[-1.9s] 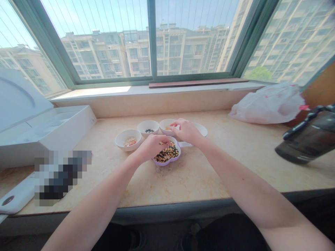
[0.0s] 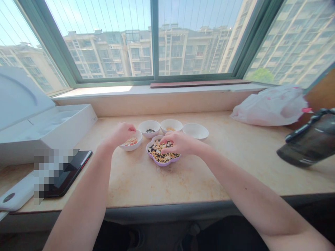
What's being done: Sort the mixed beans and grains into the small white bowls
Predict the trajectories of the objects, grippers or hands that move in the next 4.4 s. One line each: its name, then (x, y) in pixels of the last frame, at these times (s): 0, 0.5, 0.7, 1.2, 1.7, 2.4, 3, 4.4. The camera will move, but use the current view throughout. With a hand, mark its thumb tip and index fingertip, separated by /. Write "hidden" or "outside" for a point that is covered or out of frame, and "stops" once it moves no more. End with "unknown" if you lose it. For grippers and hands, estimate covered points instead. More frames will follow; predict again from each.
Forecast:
yellow soybean: hidden hidden hidden (159, 145) (160, 136) (171, 122) hidden hidden
left hand: (136, 133)/(136, 137) (131, 143)/(132, 145) (132, 139)/(133, 142) (133, 136)/(135, 137) (138, 132)/(139, 134) unknown
right hand: (161, 152)/(161, 149) (161, 157)/(158, 155) (160, 154)/(161, 155) (164, 148)/(159, 150) (163, 137)/(158, 133) (173, 123)/(169, 124) (172, 126)/(171, 125) (163, 130)/(163, 135)

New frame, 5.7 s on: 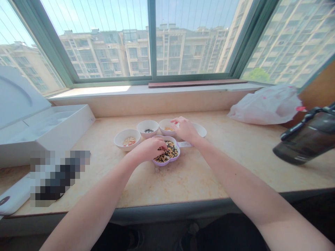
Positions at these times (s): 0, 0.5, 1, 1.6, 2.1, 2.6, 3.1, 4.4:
yellow soybean: hidden hidden (159, 131) (161, 132) (166, 125) hidden hidden hidden
left hand: (163, 151)/(165, 155) (164, 151)/(165, 155) (159, 132)/(160, 133) (160, 133)/(161, 134) (162, 144)/(166, 141) unknown
right hand: (172, 125)/(170, 124) (171, 127)/(170, 126) (171, 127)/(170, 126) (160, 134)/(159, 136) (167, 127)/(165, 128) (172, 126)/(171, 125) (170, 128)/(169, 128) (161, 159)/(165, 155)

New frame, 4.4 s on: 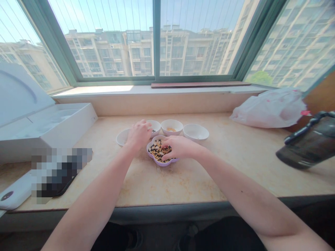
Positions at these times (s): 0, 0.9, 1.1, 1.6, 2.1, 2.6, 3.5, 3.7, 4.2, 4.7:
small white grain: hidden hidden hidden hidden hidden hidden (160, 130) (162, 131) (164, 131) (192, 128)
left hand: (151, 128)/(152, 129) (157, 135)/(158, 138) (157, 136)/(159, 139) (165, 152)/(166, 153) (164, 153)/(165, 157) (166, 148)/(165, 154) (158, 131)/(161, 132) (159, 132)/(163, 133) (162, 134)/(167, 131) (171, 158)/(176, 156)
right hand: (162, 159)/(166, 155) (161, 149)/(161, 153) (159, 143)/(165, 151) (167, 128)/(167, 135) (175, 123)/(171, 121) (180, 123)/(178, 121) (167, 133)/(167, 135) (162, 132)/(164, 140) (165, 131)/(165, 136) (193, 131)/(192, 133)

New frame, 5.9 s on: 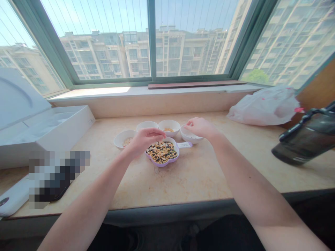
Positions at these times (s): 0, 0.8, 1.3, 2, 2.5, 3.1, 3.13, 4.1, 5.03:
yellow soybean: (165, 136) (160, 132) (166, 127) hidden hidden hidden hidden hidden hidden
left hand: (165, 138)/(166, 138) (163, 129)/(160, 138) (165, 146)/(169, 143) (163, 156)/(164, 161) (163, 153)/(164, 157) (155, 127)/(154, 124) (152, 125)/(150, 122) (133, 138)/(135, 140) (135, 134)/(134, 136)
right hand: (185, 128)/(187, 129) (158, 134)/(158, 133) (167, 128)/(165, 129) (171, 127)/(171, 127) stops

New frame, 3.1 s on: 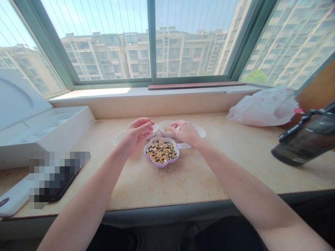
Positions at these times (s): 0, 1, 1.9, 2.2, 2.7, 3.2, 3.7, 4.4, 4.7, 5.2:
pale peanut: hidden hidden (156, 141) (158, 133) (161, 134) (152, 128) hidden hidden hidden hidden
left hand: (152, 125)/(150, 123) (133, 138)/(134, 140) (134, 135)/(134, 137) (136, 132)/(137, 134) (162, 136)/(164, 132) (151, 129)/(154, 129) (131, 134)/(133, 138) (130, 134)/(131, 134) (133, 135)/(133, 135) (134, 135)/(136, 137)

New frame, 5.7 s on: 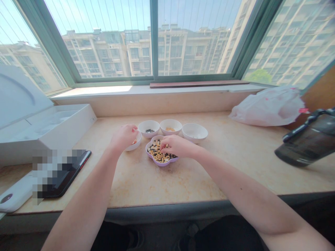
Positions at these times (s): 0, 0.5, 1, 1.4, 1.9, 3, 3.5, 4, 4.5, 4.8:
yellow soybean: (161, 149) (169, 123) hidden hidden hidden hidden hidden hidden hidden hidden
black bean: hidden hidden hidden hidden hidden hidden hidden hidden (164, 136) (178, 124)
left hand: (136, 132)/(138, 132) (164, 153)/(164, 153) (170, 157)/(171, 154) (168, 153)/(167, 155) (169, 150)/(169, 154) (148, 127)/(148, 126) (150, 128)/(151, 127) (150, 129)/(151, 128) (157, 134)/(158, 136) (169, 150)/(172, 154)
right hand: (161, 151)/(161, 153) (167, 124)/(168, 126) (174, 123)/(171, 123) (172, 126)/(171, 125) (172, 127)/(171, 127) (168, 155)/(163, 154) (167, 152)/(164, 155) (169, 151)/(169, 157) (161, 138)/(167, 144) (173, 116)/(176, 129)

